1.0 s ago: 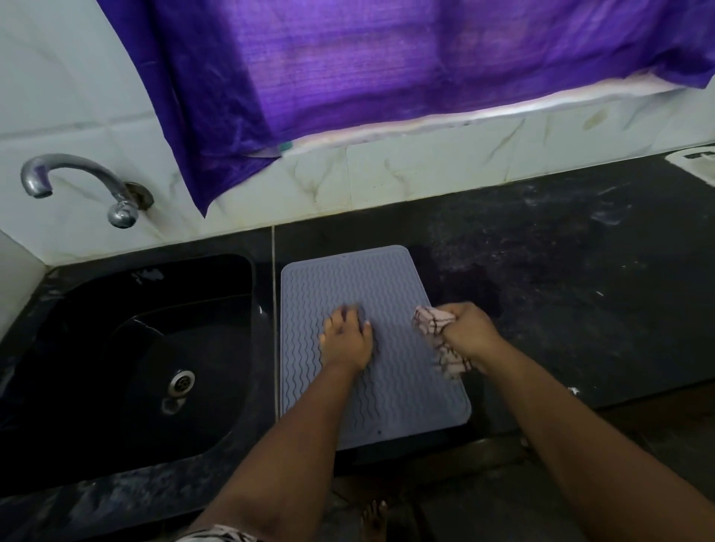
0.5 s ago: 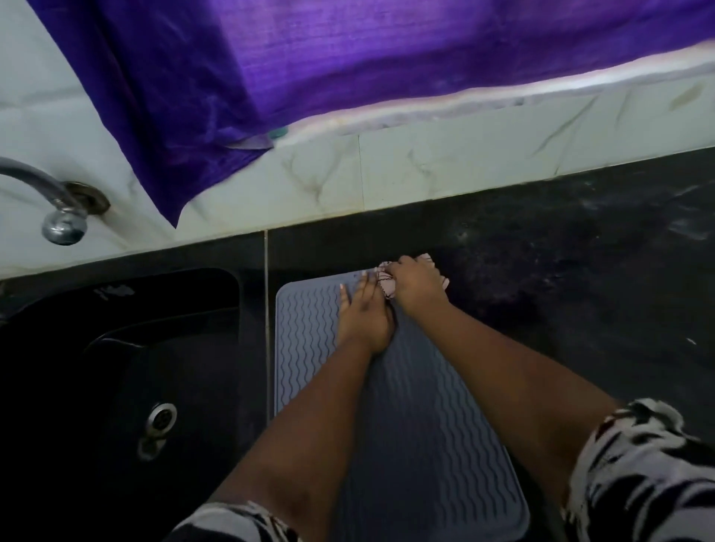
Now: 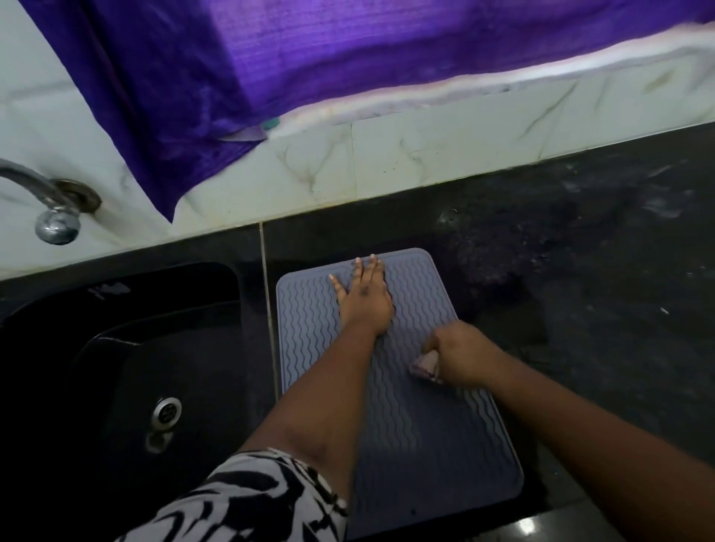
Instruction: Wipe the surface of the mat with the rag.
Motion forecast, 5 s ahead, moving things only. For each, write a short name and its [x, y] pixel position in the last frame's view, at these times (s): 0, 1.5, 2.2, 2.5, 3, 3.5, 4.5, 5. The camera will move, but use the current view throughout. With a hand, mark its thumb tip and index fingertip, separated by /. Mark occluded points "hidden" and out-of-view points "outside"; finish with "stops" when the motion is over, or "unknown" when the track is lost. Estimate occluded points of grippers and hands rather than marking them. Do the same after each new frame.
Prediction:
checkered rag: [429, 365] [467, 524] [445, 269] [422, 253] [449, 352] [453, 382] [503, 536] [580, 484]
left hand: [381, 283]/[375, 257] [399, 351]/[392, 321] [404, 285]/[396, 250] [404, 276]/[397, 252] [404, 272]/[399, 248] [410, 295]/[405, 270] [426, 371]/[417, 340] [458, 364]/[433, 340]
right hand: [424, 365]/[422, 361] outside/[449, 500] [439, 275]/[437, 271] [412, 261]/[404, 248] [431, 354]/[445, 355] [446, 384]/[443, 371] outside/[480, 508] [583, 471]/[575, 443]

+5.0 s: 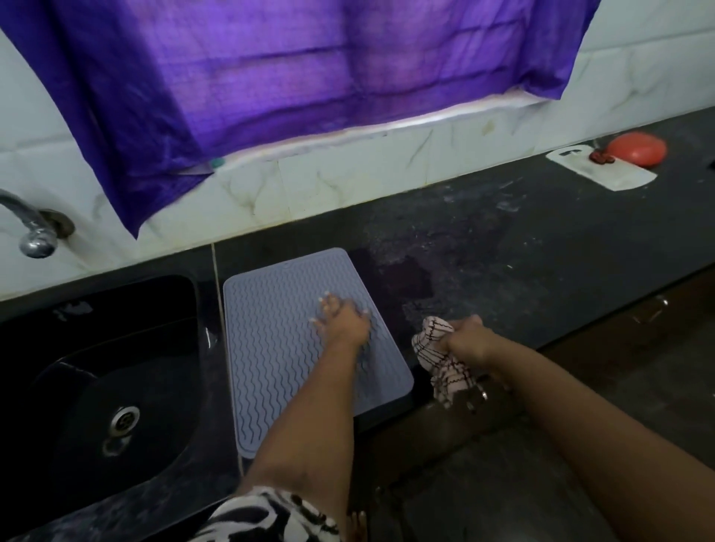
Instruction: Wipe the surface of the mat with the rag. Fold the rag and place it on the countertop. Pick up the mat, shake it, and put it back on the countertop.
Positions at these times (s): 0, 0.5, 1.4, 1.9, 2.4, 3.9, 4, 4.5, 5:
checkered rag: [441, 359] [424, 305] [410, 265] [417, 270] stops
gray ribbed drying mat: [309, 344] [309, 344] [309, 344] [309, 344] [312, 331] [294, 296] [300, 303] [312, 321] [315, 321]
left hand: [364, 309]/[349, 300] [418, 296]/[414, 282] [403, 274]/[396, 254] [322, 388]/[297, 345] [282, 425]/[283, 376] [254, 371]/[257, 367] [255, 387]/[262, 382] [266, 419]/[274, 383] [270, 432]/[278, 388]
right hand: [437, 344]/[439, 337] [428, 304]/[424, 296] [409, 271]/[411, 250] [340, 385]/[333, 354] [343, 406]/[329, 384] [353, 334]/[347, 327] [360, 351]/[350, 335] [381, 378]/[363, 346] [395, 379]/[368, 347]

